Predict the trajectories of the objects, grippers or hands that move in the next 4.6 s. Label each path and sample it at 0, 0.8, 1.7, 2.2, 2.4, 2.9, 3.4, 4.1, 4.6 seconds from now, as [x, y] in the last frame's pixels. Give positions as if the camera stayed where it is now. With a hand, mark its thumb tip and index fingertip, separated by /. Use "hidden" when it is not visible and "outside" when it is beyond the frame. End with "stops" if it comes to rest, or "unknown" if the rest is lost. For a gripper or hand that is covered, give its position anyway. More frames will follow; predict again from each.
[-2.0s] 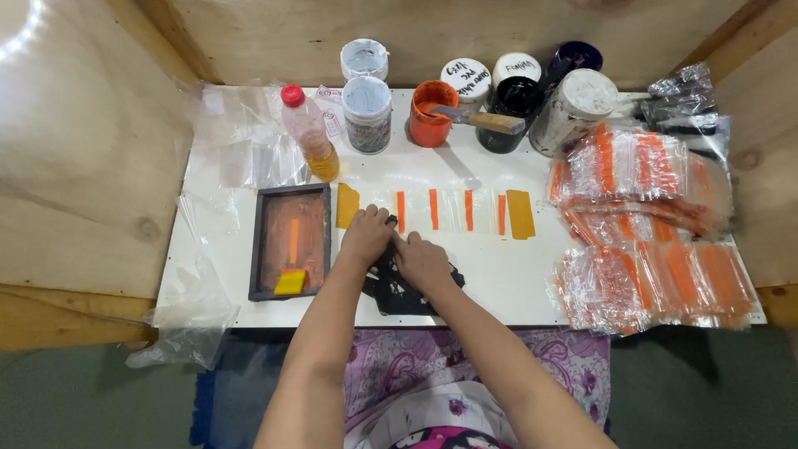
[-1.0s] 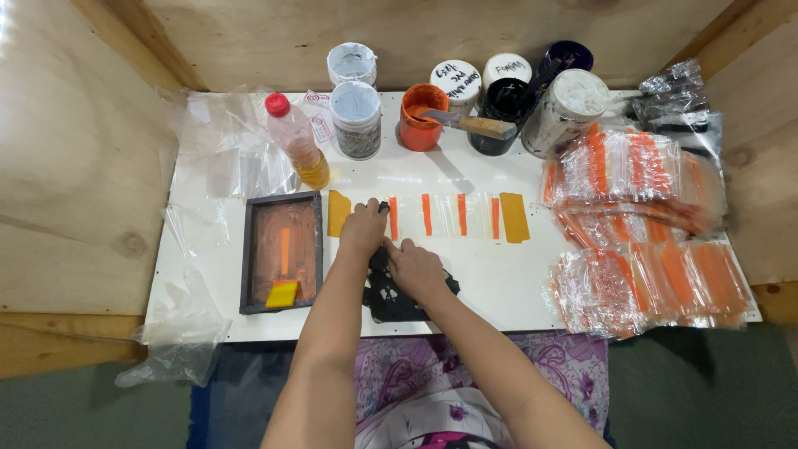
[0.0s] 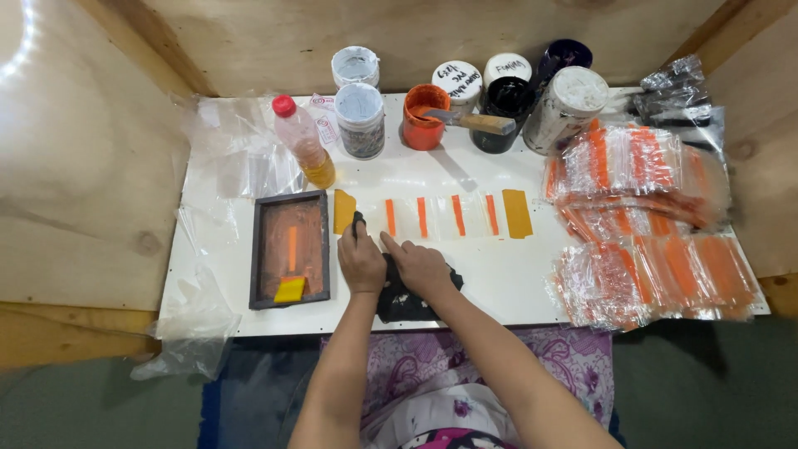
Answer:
black floral cloth: [401, 297] [469, 331] [504, 323] [501, 321] [502, 316] [509, 320] [513, 331] [502, 315] [511, 306]
left hand: [366, 236]/[362, 223] [447, 260]/[451, 256] [498, 281]/[481, 241] [489, 277]/[482, 245] [483, 275]/[483, 247] [492, 275]/[485, 244] [470, 279]/[451, 249] [362, 249]/[362, 229] [355, 250]/[352, 232]
right hand: [398, 258]/[383, 233] [454, 259]/[448, 264] [485, 238]/[475, 232] [488, 239]/[472, 220] [490, 227]/[473, 210] [490, 241]/[476, 209] [497, 259]/[496, 245] [510, 227]/[515, 226] [501, 229]/[507, 228]

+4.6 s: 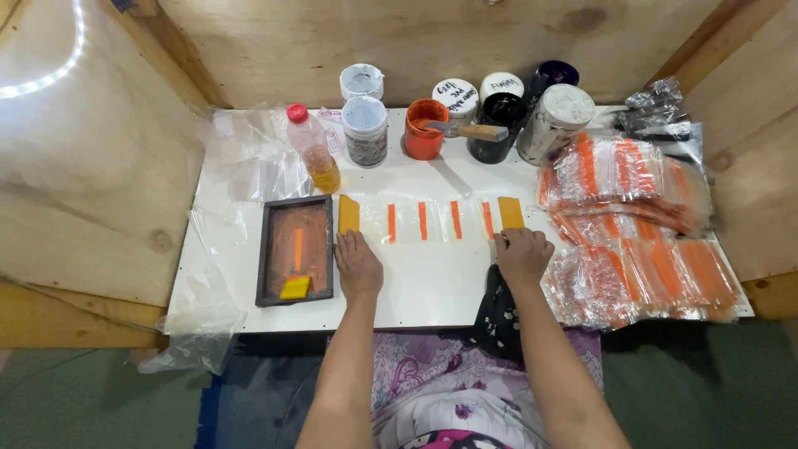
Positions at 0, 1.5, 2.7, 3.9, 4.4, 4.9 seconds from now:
clear plastic sheet with orange stripes: [429, 221] [429, 221] [429, 221] [427, 221] [441, 240] [443, 247]
left hand: [361, 254]/[357, 237] [361, 242]/[358, 236] [360, 243]/[356, 237] [364, 242]/[362, 244] [375, 253]/[372, 251] [374, 248]/[365, 242]
right hand: [499, 237]/[505, 236] [503, 233]/[504, 232] [507, 224]/[506, 222] [493, 193]/[497, 203] [505, 212]/[506, 215] [508, 218]/[509, 225]

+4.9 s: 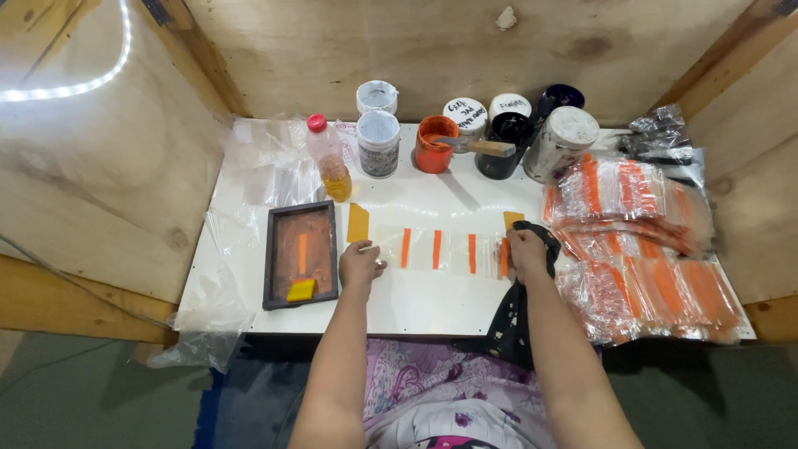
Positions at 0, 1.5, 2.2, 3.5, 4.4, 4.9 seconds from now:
clear plastic sheet with orange stripes: [444, 251] [438, 253] [455, 249] [692, 269] [687, 293] [679, 292]
left hand: [377, 250]/[369, 245] [370, 247]/[371, 249] [388, 248]/[386, 246] [586, 256]/[593, 254] [586, 277]/[594, 281] [593, 279]/[600, 285]
right hand: [509, 229]/[510, 236] [495, 235]/[499, 241] [514, 224]/[518, 228] [770, 259]/[773, 257] [752, 294]/[750, 289] [742, 287]/[744, 290]

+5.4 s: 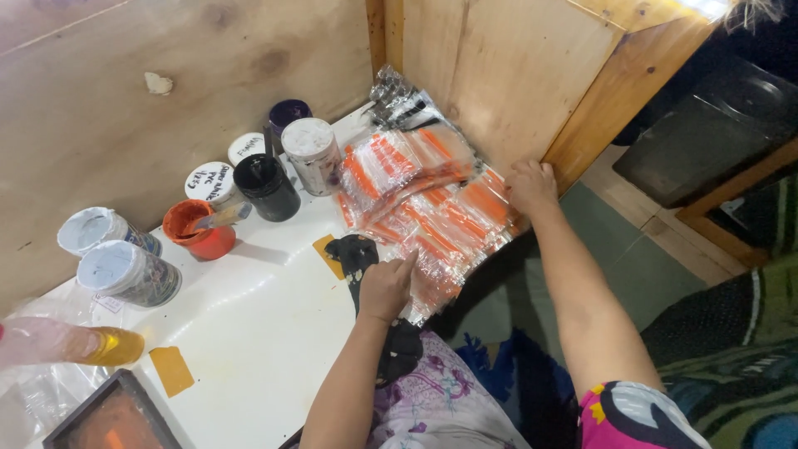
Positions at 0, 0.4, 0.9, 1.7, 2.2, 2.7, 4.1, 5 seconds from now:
black floral cloth: [397, 337] [386, 325] [363, 320] [338, 305] [332, 308] stops
left hand: [406, 269]/[416, 256] [382, 286]/[374, 271] [315, 328]/[314, 330] [273, 346]/[278, 331] [254, 351]/[265, 350] [277, 344]/[276, 335] [271, 345]/[276, 344] [257, 351]/[264, 345]
right hand: [509, 188]/[505, 190] [500, 171]/[505, 172] [337, 299]/[349, 292] [273, 336]/[292, 335] [275, 338]/[277, 337] [271, 327]/[274, 332] [277, 335]/[279, 339] [282, 323]/[275, 326]

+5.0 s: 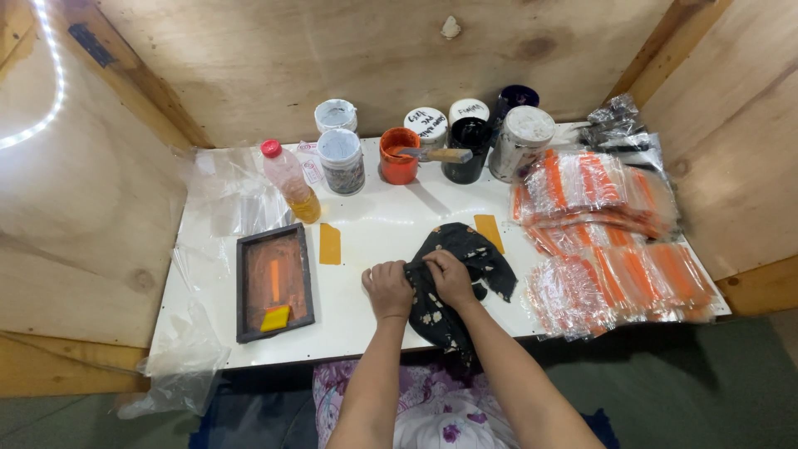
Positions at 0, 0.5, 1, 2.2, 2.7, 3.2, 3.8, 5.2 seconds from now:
black floral cloth: [459, 279] [462, 279] [458, 280] [460, 281] [460, 282] [454, 282] [442, 298] [415, 250]
left hand: [398, 270]/[403, 269] [410, 273]/[414, 273] [392, 273]/[399, 266] [405, 273]/[406, 279] [413, 267]/[405, 275] [411, 270]/[401, 254] [417, 293]/[408, 271] [407, 239]/[388, 225]
right hand: [429, 261]/[423, 260] [420, 263]/[422, 274] [419, 264]/[418, 268] [417, 263]/[429, 276] [423, 260]/[435, 277] [422, 260]/[439, 241] [432, 299]/[443, 273] [404, 242]/[406, 218]

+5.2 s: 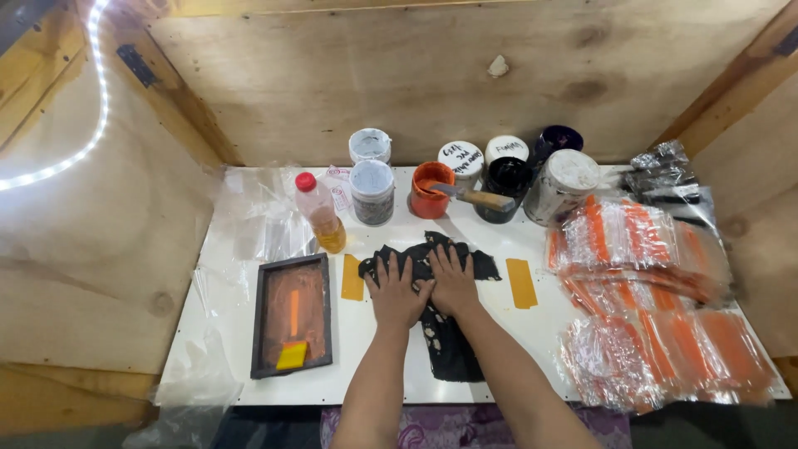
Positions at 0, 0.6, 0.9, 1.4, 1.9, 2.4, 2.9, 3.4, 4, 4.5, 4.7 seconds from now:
black floral cloth: [436, 289] [442, 270] [472, 277] [457, 323] [415, 337] [408, 338] [405, 328] [401, 312] [398, 278] [445, 269] [461, 275]
left hand: [430, 279]/[410, 260] [442, 257]/[417, 239] [468, 271]/[456, 250] [462, 328]/[439, 295] [419, 346]/[390, 317] [410, 333]/[385, 315] [409, 330]/[380, 308] [402, 299]/[376, 281] [397, 267]/[374, 249] [448, 289]/[424, 248] [469, 303]/[445, 258]
right hand: [425, 279]/[429, 254] [435, 259]/[437, 234] [473, 275]/[486, 247] [462, 328]/[473, 292] [417, 344]/[422, 305] [395, 344]/[399, 301] [396, 339]/[395, 308] [393, 308]/[392, 282] [388, 276]/[387, 250] [443, 250]/[457, 226] [463, 256]/[481, 232]

